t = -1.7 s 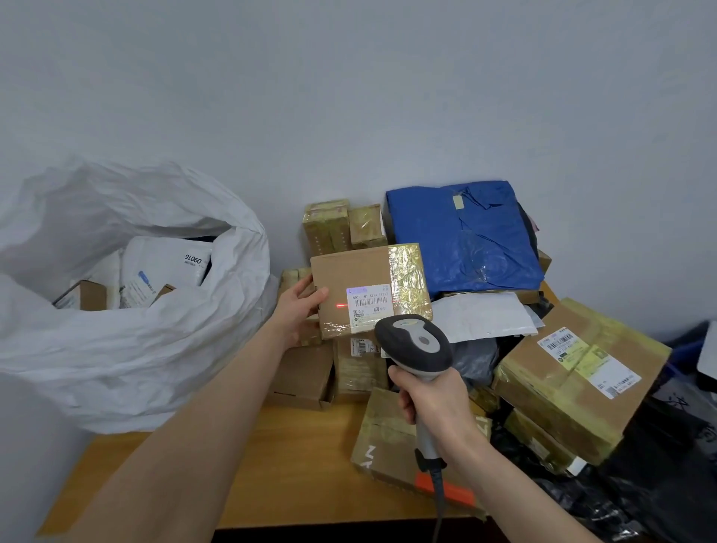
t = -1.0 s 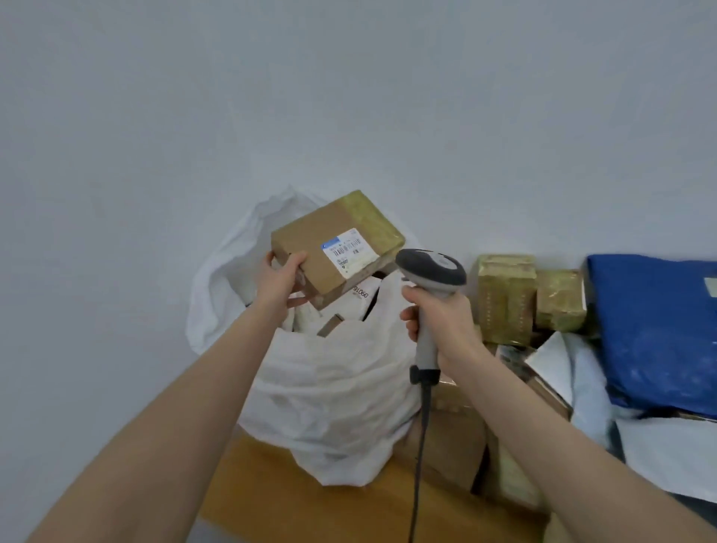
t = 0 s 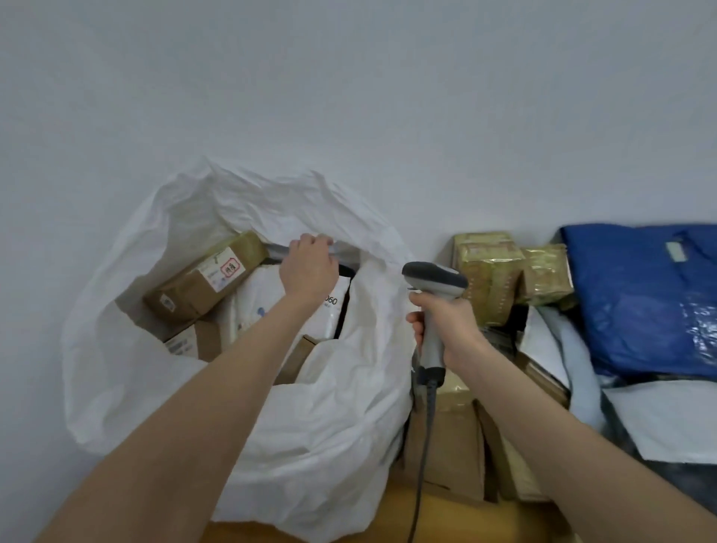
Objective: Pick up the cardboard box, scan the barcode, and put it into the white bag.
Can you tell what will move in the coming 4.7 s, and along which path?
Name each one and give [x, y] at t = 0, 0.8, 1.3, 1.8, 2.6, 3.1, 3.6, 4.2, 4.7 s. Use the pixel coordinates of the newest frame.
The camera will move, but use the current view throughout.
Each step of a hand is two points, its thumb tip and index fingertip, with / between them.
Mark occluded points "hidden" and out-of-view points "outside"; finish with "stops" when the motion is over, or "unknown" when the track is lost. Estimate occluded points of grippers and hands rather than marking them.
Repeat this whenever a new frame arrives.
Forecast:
gray and black barcode scanner: [434, 293] [511, 341] [529, 341] [606, 358] [678, 383] [681, 395] [712, 435] outside outside
brown cardboard box with white label: [450, 389] [480, 354] [490, 356] [557, 375] [655, 404] [633, 385] [578, 377] [532, 366] [527, 360]
left hand: [329, 251]/[326, 238] [447, 352]/[420, 346] [472, 352]/[429, 347] [516, 361]/[455, 340] [573, 377]/[551, 380] [531, 370]/[520, 352] [527, 391]/[514, 370] [506, 390]/[474, 352] [505, 388]/[476, 351]
right hand: [408, 298]/[411, 303] [492, 347]/[497, 349] [507, 345]/[505, 342] [572, 365]/[571, 361] [630, 396]/[632, 377] [635, 413]/[638, 395] [668, 442]/[665, 453] outside outside

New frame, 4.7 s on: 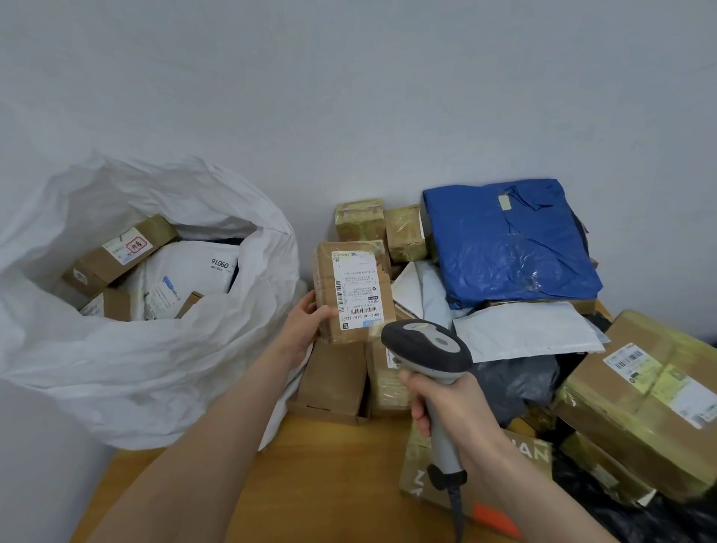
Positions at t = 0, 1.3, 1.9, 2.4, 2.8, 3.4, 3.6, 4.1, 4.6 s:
gray and black barcode scanner: [429, 362] [286, 230] [409, 247] [432, 245] [422, 250] [421, 275] [431, 277] [431, 276] [423, 325]
brown cardboard box with white label: [354, 290] [187, 230] stops
long yellow-taped cardboard box: [360, 222] [360, 222] [359, 233] [366, 242] [375, 270] [371, 263] [365, 257] [381, 273] [363, 271]
left hand: [338, 313]/[327, 290] [175, 214]/[159, 202] [348, 223]/[339, 206] [359, 217]/[347, 214] [369, 270]/[356, 271] [351, 296]/[342, 279] [331, 283]/[348, 285] [360, 278]/[368, 294] [352, 293]/[338, 279]
right hand: [398, 374]/[408, 399] [270, 239]/[271, 243] [387, 249]/[389, 254] [412, 246]/[412, 251] [399, 247]/[411, 250] [396, 271]/[408, 276] [401, 274]/[411, 277] [396, 290]/[413, 278] [394, 336]/[400, 350]

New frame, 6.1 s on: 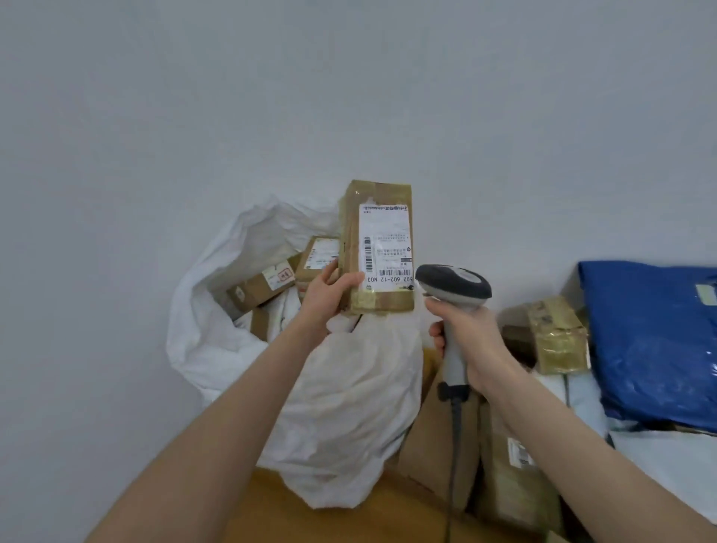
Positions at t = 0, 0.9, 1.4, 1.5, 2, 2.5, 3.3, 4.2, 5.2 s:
gray and black barcode scanner: [453, 299] [374, 280] [431, 300] [459, 307] [629, 355] [622, 383] [562, 432] [570, 433] [408, 310]
brown cardboard box with white label: [320, 262] [320, 262] [320, 262] [341, 267] [348, 272] stops
long yellow-taped cardboard box: [378, 246] [292, 299] [285, 297] stops
small yellow-taped cardboard box: [557, 335] [557, 335] [557, 335] [557, 335] [556, 335] [514, 331] [487, 370] [487, 365] [339, 277]
left hand: [360, 276]/[342, 260] [294, 291]/[268, 271] [307, 271]/[285, 252] [349, 268]/[332, 242] [584, 317]/[527, 293] [510, 340]/[503, 335] [481, 396]/[458, 351] [481, 394]/[456, 351] [325, 288]/[313, 258]
right hand: [424, 303]/[428, 309] [354, 285]/[357, 292] [408, 303]/[411, 309] [435, 309]/[438, 316] [593, 345]/[596, 355] [585, 375]/[585, 383] [518, 425]/[519, 448] [524, 428]/[526, 451] [376, 310]/[399, 320]

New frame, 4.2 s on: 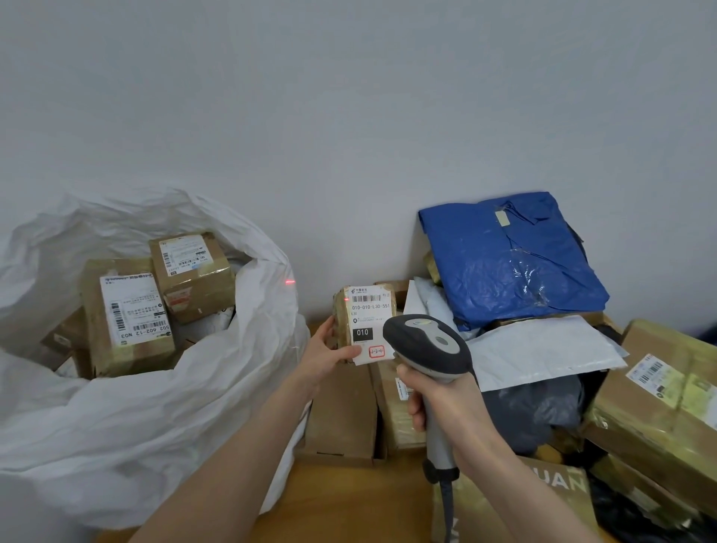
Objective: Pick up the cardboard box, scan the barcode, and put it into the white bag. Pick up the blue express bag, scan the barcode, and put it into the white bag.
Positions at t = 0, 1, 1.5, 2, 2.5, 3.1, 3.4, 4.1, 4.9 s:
gray and black barcode scanner: [430, 358] [279, 292] [300, 205] [328, 239] [324, 236] [250, 231] [258, 237] [339, 274] [544, 276]
brown cardboard box with white label: [192, 275] [192, 275] [192, 275] [251, 273] [235, 277] [229, 277] stops
long yellow-taped cardboard box: [127, 316] [127, 316] [127, 316] [127, 316] [127, 316] [121, 321] [142, 322] [155, 322] [155, 322]
small yellow-taped cardboard box: [366, 322] [187, 277] [240, 284] [256, 313] stops
left hand: [363, 351]/[336, 318] [169, 293]/[145, 261] [201, 327]/[211, 324] [241, 265]/[219, 240] [214, 264]/[203, 246] [166, 341]/[149, 289] [168, 338]/[174, 290] [194, 263]/[180, 254] [465, 260]/[440, 257]
right hand: [396, 369]/[401, 388] [243, 301]/[274, 305] [274, 234]/[280, 221] [303, 263]/[311, 259] [298, 259]/[312, 253] [231, 253]/[246, 241] [239, 260]/[252, 247] [314, 278]/[319, 291] [519, 265]/[517, 273]

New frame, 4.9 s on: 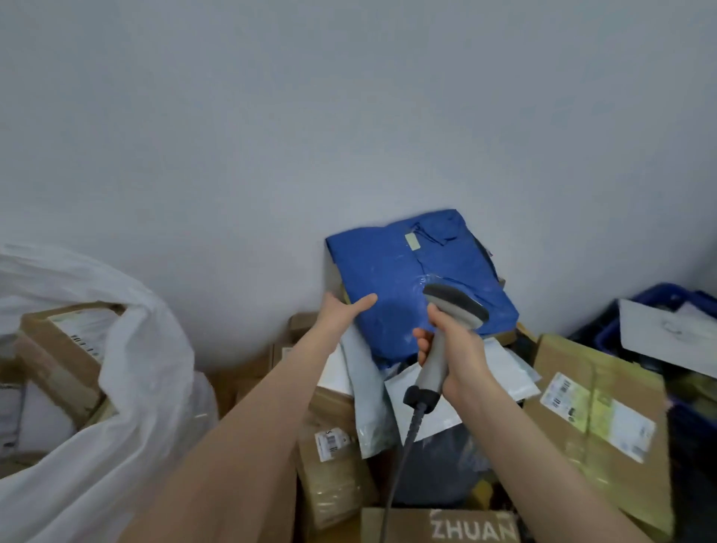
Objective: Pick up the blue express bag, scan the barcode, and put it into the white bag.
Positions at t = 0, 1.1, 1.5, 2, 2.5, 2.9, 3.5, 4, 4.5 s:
gray and black barcode scanner: [451, 317] [498, 334] [507, 369] [498, 368] [430, 384] [421, 382] [392, 400] [406, 395] [404, 361]
blue plastic express bag: [417, 280] [400, 307] [391, 332] [372, 397] [372, 407] [359, 354] [308, 324] [312, 319] [296, 286]
left hand: [374, 297]/[350, 292] [323, 339]/[320, 338] [308, 341]/[319, 347] [287, 400]/[286, 395] [379, 347]/[358, 325] [327, 309]/[318, 306] [242, 316]/[237, 317] [244, 310]/[235, 312] [216, 278]/[211, 282]
right hand: [425, 306]/[425, 315] [466, 313]/[461, 331] [474, 351]/[475, 363] [466, 352]/[467, 370] [400, 370]/[408, 380] [390, 376]/[389, 393] [350, 413]/[352, 431] [362, 408]/[366, 427] [355, 369]/[353, 378]

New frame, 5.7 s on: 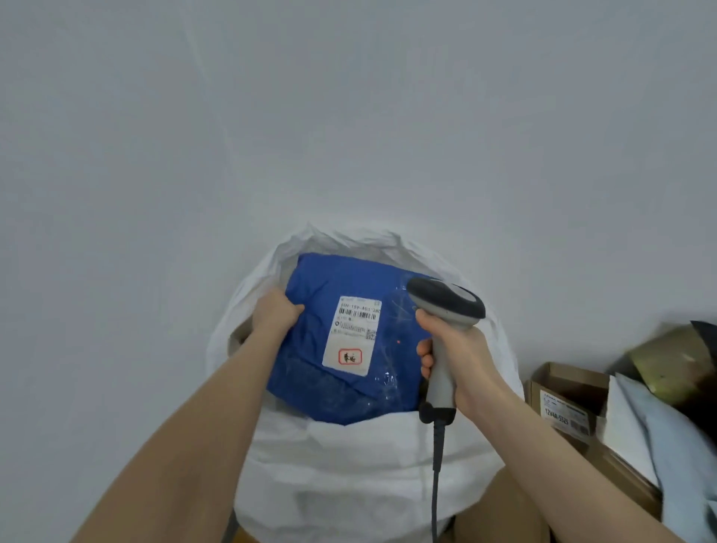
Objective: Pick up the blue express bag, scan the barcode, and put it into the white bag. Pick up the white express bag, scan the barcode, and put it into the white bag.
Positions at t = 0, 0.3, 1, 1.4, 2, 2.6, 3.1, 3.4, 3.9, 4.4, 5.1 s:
gray and black barcode scanner: [445, 313] [434, 311] [477, 345] [628, 459] outside outside outside outside outside outside outside
blue plastic express bag: [353, 336] [344, 341] [330, 327] [319, 315] stops
left hand: [297, 308]/[291, 310] [371, 328]/[361, 281] [377, 324]/[361, 290] [494, 318]/[471, 287] outside outside [712, 503]/[716, 493] [712, 511]/[706, 486] outside outside outside
right hand: [414, 310]/[417, 320] [406, 308]/[409, 318] [445, 340]/[448, 354] [581, 445]/[583, 461] outside outside outside outside outside outside outside

